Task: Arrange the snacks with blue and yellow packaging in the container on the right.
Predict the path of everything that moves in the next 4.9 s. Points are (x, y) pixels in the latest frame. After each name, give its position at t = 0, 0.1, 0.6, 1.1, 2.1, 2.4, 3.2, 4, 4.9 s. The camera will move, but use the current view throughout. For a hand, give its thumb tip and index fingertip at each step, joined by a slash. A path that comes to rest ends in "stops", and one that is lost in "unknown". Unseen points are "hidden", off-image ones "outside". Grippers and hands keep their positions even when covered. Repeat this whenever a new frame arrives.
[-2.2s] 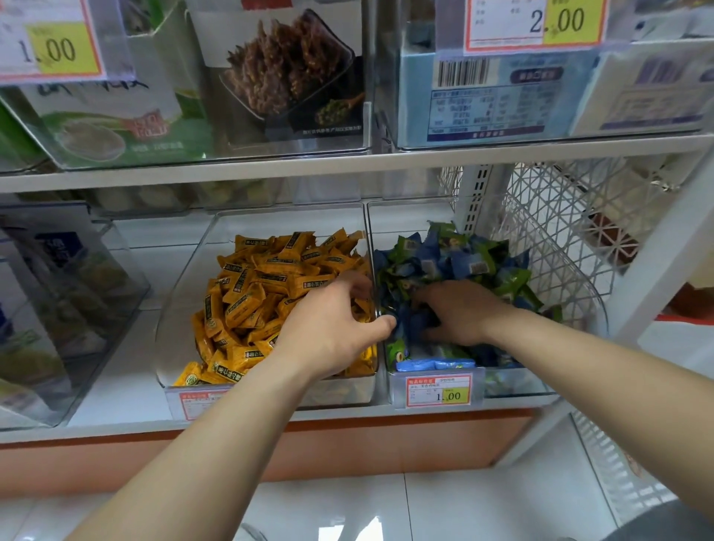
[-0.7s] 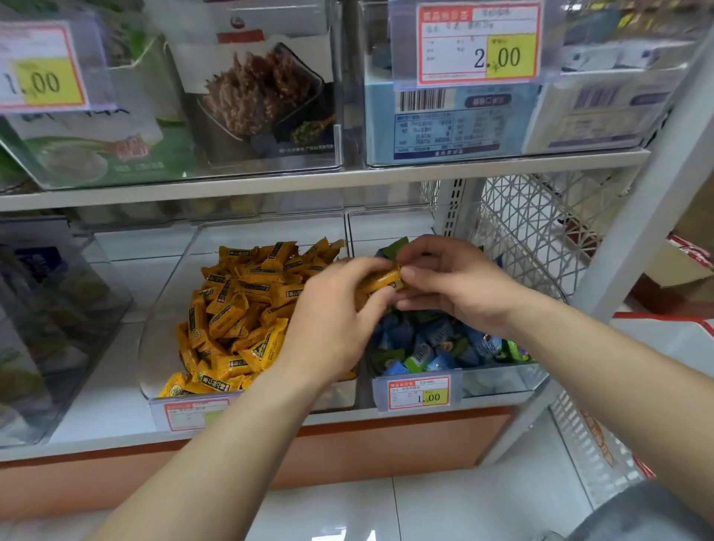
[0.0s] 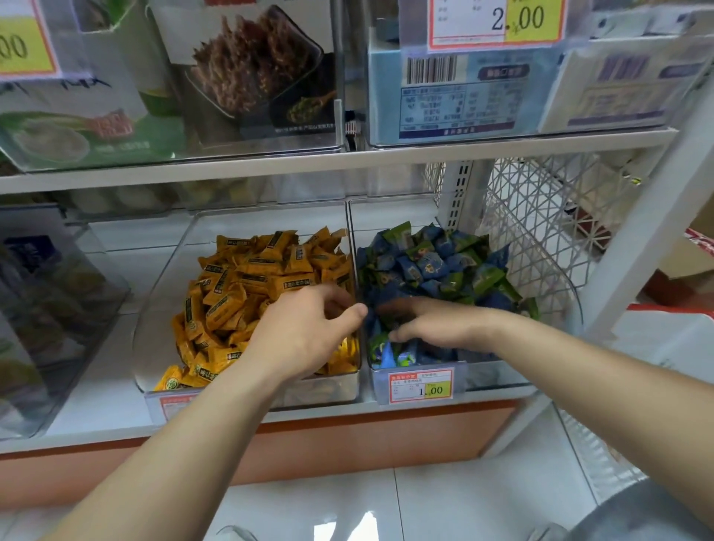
left hand: (366, 300)/(355, 299) (367, 301)/(356, 298) (497, 317)/(497, 303) (488, 342)/(489, 323) (478, 342)/(469, 324) (505, 286)/(496, 283) (483, 293)/(470, 270) (502, 271)/(474, 276) (513, 286)/(495, 283)
right hand: (386, 336)/(372, 309) (382, 325)/(368, 298) (580, 339)/(585, 344) (559, 332)/(590, 361) (555, 377)/(528, 341) (511, 372)/(498, 333) (501, 370)/(495, 348) (498, 370)/(494, 350) (500, 375)/(498, 354)

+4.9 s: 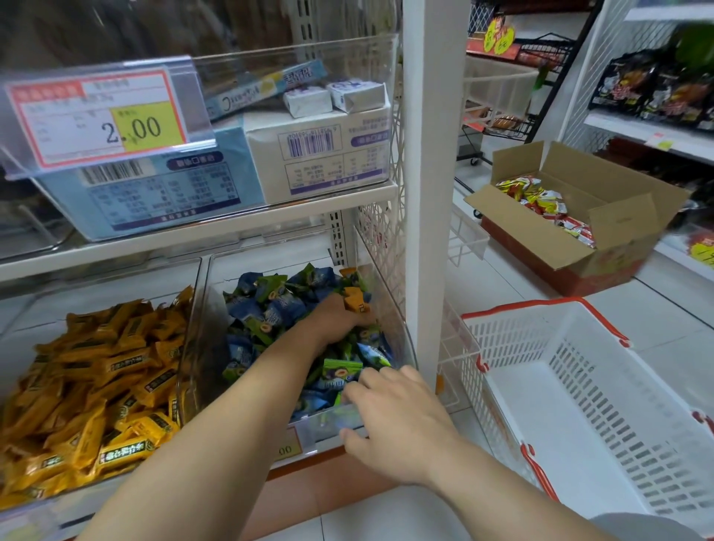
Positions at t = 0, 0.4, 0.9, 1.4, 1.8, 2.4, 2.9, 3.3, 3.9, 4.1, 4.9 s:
small bunch of yellow snack packets: (355, 299) (316, 275) (170, 302) hidden hidden hidden hidden hidden hidden hidden hidden
yellow snack packet: (348, 272) (348, 272) (348, 272) (348, 272) (342, 273) (332, 275) (112, 325) hidden hidden hidden hidden
left hand: (377, 316)/(367, 314) (334, 276)/(329, 270) (197, 312)/(183, 301) (313, 283)/(309, 264) (342, 281)/(330, 294) (337, 277)/(330, 272) (129, 325)/(111, 306) (204, 362)/(192, 328) (201, 363)/(187, 327) (204, 364)/(187, 324) (174, 321)/(153, 283)
right hand: (337, 422)/(347, 397) (325, 344)/(331, 311) (239, 348)/(241, 325) (288, 376)/(309, 347) (315, 365)/(336, 344) (308, 361)/(329, 325) (260, 355)/(271, 326) (261, 305)/(282, 274) (292, 288)/(297, 284) (294, 298)/(306, 291) (203, 309)/(201, 288)

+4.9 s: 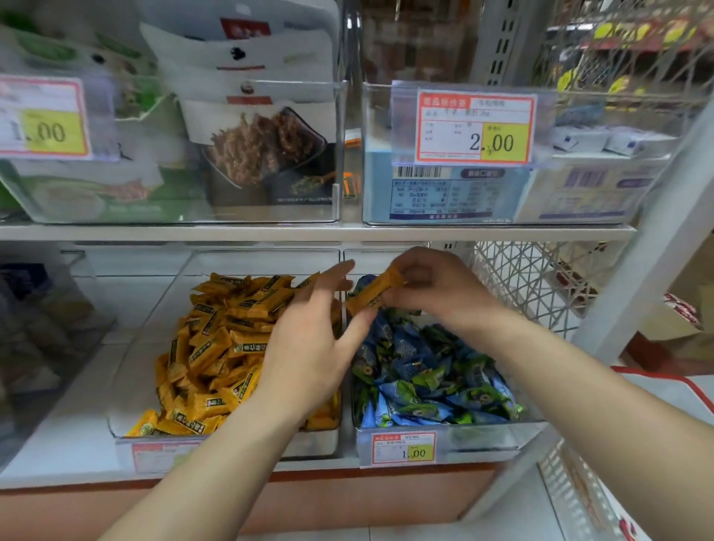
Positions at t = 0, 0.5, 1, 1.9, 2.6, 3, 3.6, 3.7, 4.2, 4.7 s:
left hand: (370, 305)/(351, 265) (361, 329)/(342, 299) (360, 341)/(344, 303) (358, 341)/(345, 303) (358, 340)/(344, 303) (357, 340)/(344, 303) (367, 329)/(349, 292) (375, 327)/(359, 290) (360, 336)/(351, 298) (364, 335)/(354, 295)
right hand: (381, 299)/(384, 279) (346, 324)/(345, 294) (433, 313)/(446, 307) (363, 359)/(368, 340) (386, 296)/(389, 272) (376, 346)/(380, 326) (392, 284)/(413, 295) (398, 278)/(411, 294) (408, 307)/(407, 301) (415, 336)/(396, 326)

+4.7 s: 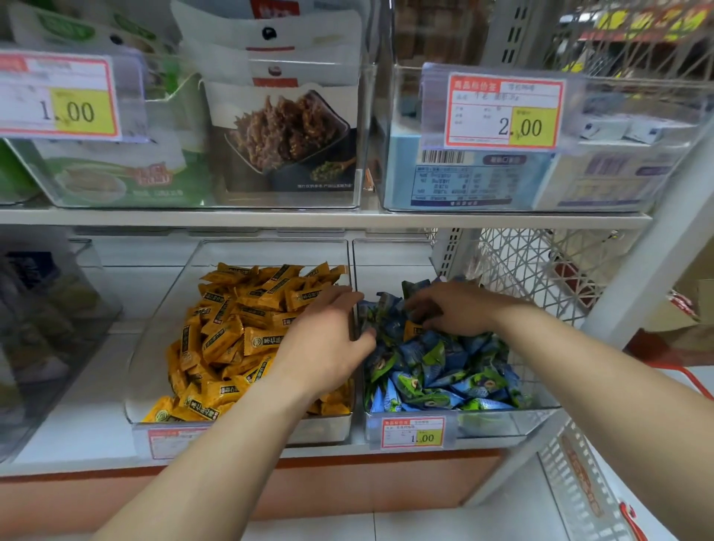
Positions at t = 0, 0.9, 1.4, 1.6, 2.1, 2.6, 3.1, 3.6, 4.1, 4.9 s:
yellow snack packet: (412, 330) (357, 283) (317, 298) hidden hidden hidden hidden hidden hidden hidden
small bunch of yellow snack packets: hidden hidden hidden hidden hidden hidden hidden (414, 343) (437, 287) (419, 286)
left hand: (376, 324)/(364, 285) (360, 292)/(357, 278) (332, 300)/(319, 274) (371, 333)/(355, 307) (368, 331)/(360, 311) (366, 330)/(359, 311) (372, 334)/(358, 314) (373, 332)/(360, 312) (438, 316)/(436, 261) (423, 297)/(417, 257)
right hand: (423, 325)/(404, 316) (361, 303)/(358, 264) (390, 332)/(381, 315) (374, 401)/(356, 347) (392, 327)/(391, 316) (398, 397)/(392, 369) (417, 399)/(411, 372) (403, 351)/(402, 335) (441, 288)/(430, 281) (445, 295)/(437, 283)

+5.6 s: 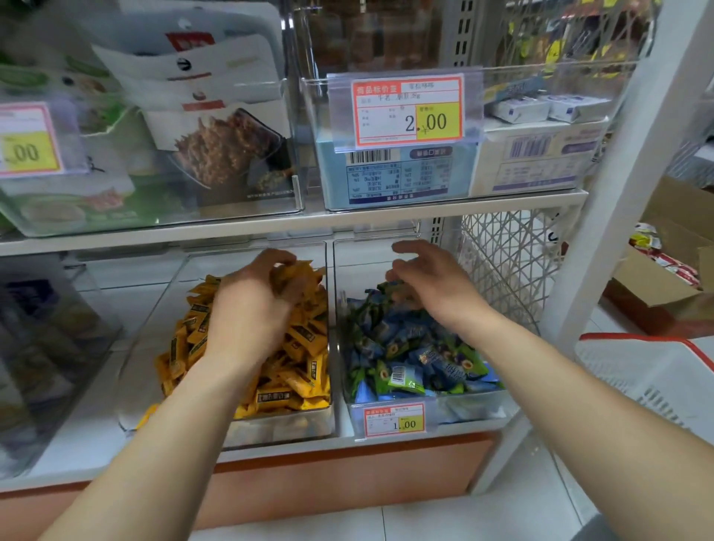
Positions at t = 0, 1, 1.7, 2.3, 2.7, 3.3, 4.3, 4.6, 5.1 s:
left hand: (306, 276)/(293, 257) (343, 340)/(333, 312) (343, 340)/(332, 312) (342, 340)/(333, 311) (425, 337)/(425, 323) (420, 366)/(414, 347) (448, 315)/(407, 285) (471, 313)/(451, 300) (476, 284)/(476, 297)
right hand: (393, 258)/(385, 249) (362, 314)/(367, 291) (366, 412)/(371, 351) (386, 307)/(393, 269) (472, 349)/(468, 328) (455, 388)/(457, 389) (453, 388)/(455, 393) (453, 386)/(461, 393) (450, 384)/(449, 374)

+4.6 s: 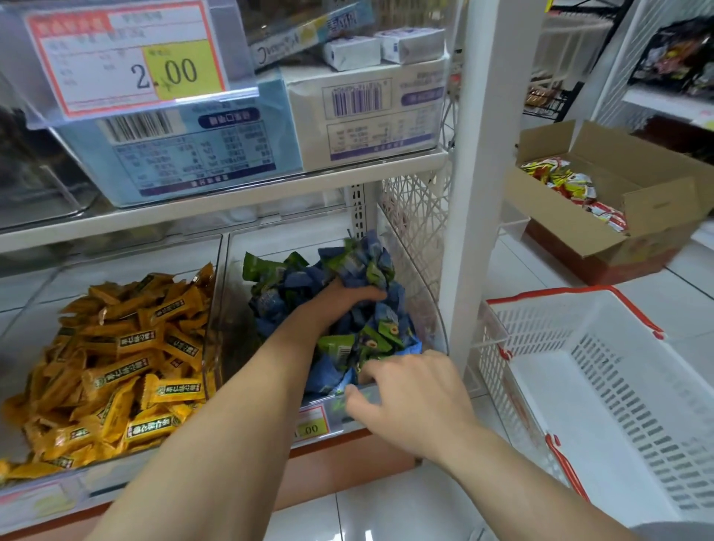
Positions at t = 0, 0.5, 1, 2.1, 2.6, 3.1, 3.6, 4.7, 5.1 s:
yellow snack packet: hidden (371, 338) (371, 338) (351, 350) (342, 300) (333, 301) (261, 295) (117, 313) (117, 313)
yellow snack packet: hidden hidden hidden hidden (320, 302) (310, 287) (249, 286) hidden hidden
left hand: (387, 294)/(372, 281) (377, 266)/(382, 279) (353, 304)/(356, 291) (335, 360)/(344, 330) (327, 307)/(325, 283) (314, 280)/(312, 275) (286, 307)/(268, 266) (225, 363)/(210, 313) (227, 362)/(208, 310)
right hand: (347, 385)/(369, 385) (344, 383)/(356, 366) (372, 364)/(375, 370) (357, 341)/(352, 324) (346, 283)/(341, 266) (341, 292)/(336, 270) (306, 283)/(298, 274) (276, 397)/(257, 329) (305, 306)/(308, 245)

